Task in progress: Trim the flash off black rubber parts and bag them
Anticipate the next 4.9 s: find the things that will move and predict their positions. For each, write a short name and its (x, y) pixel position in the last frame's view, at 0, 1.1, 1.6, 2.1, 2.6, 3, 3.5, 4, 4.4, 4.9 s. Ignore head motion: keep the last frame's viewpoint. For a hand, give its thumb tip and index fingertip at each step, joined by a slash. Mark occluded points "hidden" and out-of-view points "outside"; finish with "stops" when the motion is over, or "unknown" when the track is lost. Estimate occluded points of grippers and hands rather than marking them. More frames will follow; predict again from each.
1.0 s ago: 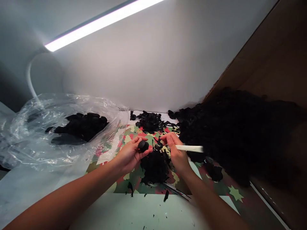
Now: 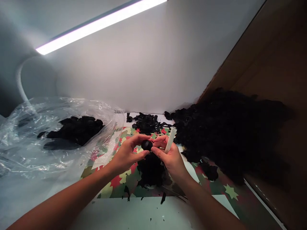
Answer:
flat white trimming knife: (170, 141) (153, 161) (175, 137) (182, 140) (179, 172) (177, 172) (170, 166) (179, 157) (174, 168) (179, 158)
round black rubber part: (147, 145) (144, 151) (142, 153) (141, 150) (142, 150) (141, 150) (142, 153) (141, 152) (141, 153) (142, 155)
left hand: (150, 152)/(152, 139) (150, 154)/(149, 153) (152, 160)/(148, 158) (150, 156)/(146, 153) (149, 156)/(146, 153) (149, 156)/(146, 153) (151, 159)/(146, 156) (151, 158)/(145, 156) (150, 160)/(143, 157) (153, 160)/(144, 159)
right hand: (151, 147)/(154, 143) (153, 153)/(148, 155) (166, 138)/(165, 142) (178, 135)/(160, 147) (151, 157)/(153, 162) (151, 156)/(152, 162) (155, 147)/(153, 154) (154, 150)/(155, 156) (150, 157)/(149, 161) (155, 147)/(155, 152)

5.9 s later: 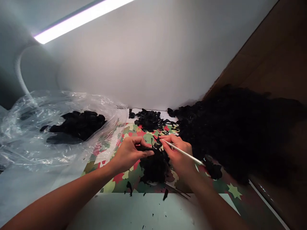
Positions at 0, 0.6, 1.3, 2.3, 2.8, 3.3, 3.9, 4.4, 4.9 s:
flat white trimming knife: (183, 153) (194, 155) (189, 172) (173, 150) (184, 140) (183, 149) (196, 137) (188, 164) (188, 158)
round black rubber part: (144, 148) (147, 148) (146, 147) (151, 143) (152, 144) (150, 147) (143, 146) (146, 147) (146, 147)
left hand: (155, 154)/(148, 152) (155, 154)/(149, 150) (155, 151)/(151, 150) (155, 150)/(154, 140) (153, 150)/(154, 139) (157, 156)/(152, 145) (153, 151)/(150, 149) stops
right hand: (162, 140)/(161, 145) (165, 144)/(167, 150) (159, 154)/(159, 159) (153, 148)/(154, 151) (158, 144)/(158, 152) (155, 147)/(154, 156) (178, 133)/(169, 145) (158, 153)/(160, 158) (159, 151)/(160, 158)

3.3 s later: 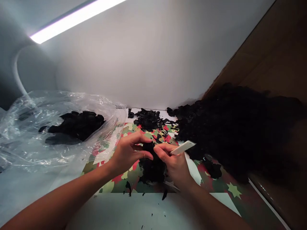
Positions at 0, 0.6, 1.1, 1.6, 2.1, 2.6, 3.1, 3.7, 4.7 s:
flat white trimming knife: (181, 149) (195, 137) (186, 165) (186, 158) (186, 153) (175, 165) (192, 151) (183, 170) (187, 165)
round black rubber part: (149, 147) (142, 146) (144, 147) (145, 147) (143, 146) (144, 152) (143, 150) (143, 149) (144, 148)
left hand: (155, 156)/(150, 145) (151, 151)/(149, 149) (150, 152)/(149, 150) (150, 151)/(149, 150) (150, 150)/(149, 149) (153, 158)/(149, 156) (153, 157)/(148, 156) (151, 155)/(147, 154) (151, 152)/(149, 151)
right hand: (154, 147)/(153, 156) (177, 132)/(168, 145) (156, 153)/(158, 158) (157, 151)/(159, 158) (157, 148)/(157, 155) (160, 144)/(156, 150) (161, 146)/(164, 152) (155, 155)/(154, 161) (157, 152)/(162, 161)

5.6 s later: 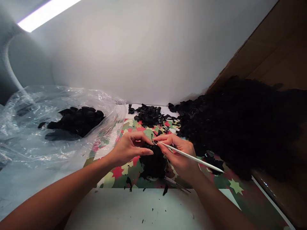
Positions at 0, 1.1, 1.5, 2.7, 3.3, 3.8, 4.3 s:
flat white trimming knife: (190, 157) (181, 160) (181, 160) (181, 160) (181, 160) (181, 160) (192, 159)
left hand: (153, 152)/(152, 146) (35, 97)/(46, 92) unknown
right hand: (160, 143)/(160, 150) (199, 142)/(189, 139) unknown

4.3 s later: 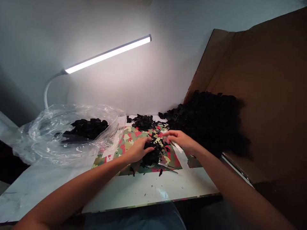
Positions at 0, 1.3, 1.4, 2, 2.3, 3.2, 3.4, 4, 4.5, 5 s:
flat white trimming knife: (177, 146) (167, 143) (166, 144) (165, 139) (174, 136) (156, 147) (157, 138) (152, 145) (165, 137) (177, 129)
black rubber part with ragged flash: (149, 145) (143, 137) (143, 137) (147, 140) (146, 140) (144, 139) (144, 139) (145, 140) (149, 151) (144, 137)
left hand: (152, 147)/(153, 143) (147, 141)/(142, 135) (147, 141)/(142, 137) (145, 140)/(144, 131) unknown
right hand: (166, 137)/(162, 138) (151, 139)/(153, 143) (150, 140)/(152, 143) (162, 134)/(161, 137) (160, 137)/(162, 138) (151, 136)/(153, 140) (156, 135)/(157, 138) (151, 139)/(153, 142) (157, 135)/(158, 137) (168, 123)/(159, 132)

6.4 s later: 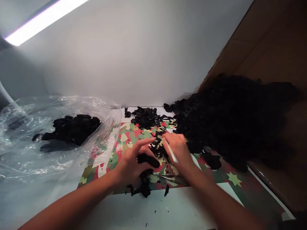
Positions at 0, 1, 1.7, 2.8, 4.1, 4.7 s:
flat white trimming knife: (170, 150) (183, 164) (183, 169) (191, 161) (169, 164) (184, 163)
black rubber part with ragged flash: (148, 160) (147, 151) (147, 154) (145, 143) (148, 146) (145, 144)
left hand: (152, 161)/(152, 139) (151, 153)/(150, 145) (148, 151)/(149, 149) (144, 142)/(145, 135) (149, 147)/(154, 139) (147, 145)/(148, 136)
right hand: (163, 140)/(161, 144) (157, 152)/(157, 156) (155, 154)/(154, 157) (164, 138)/(158, 139) (151, 147)/(155, 152) (157, 147)/(158, 147)

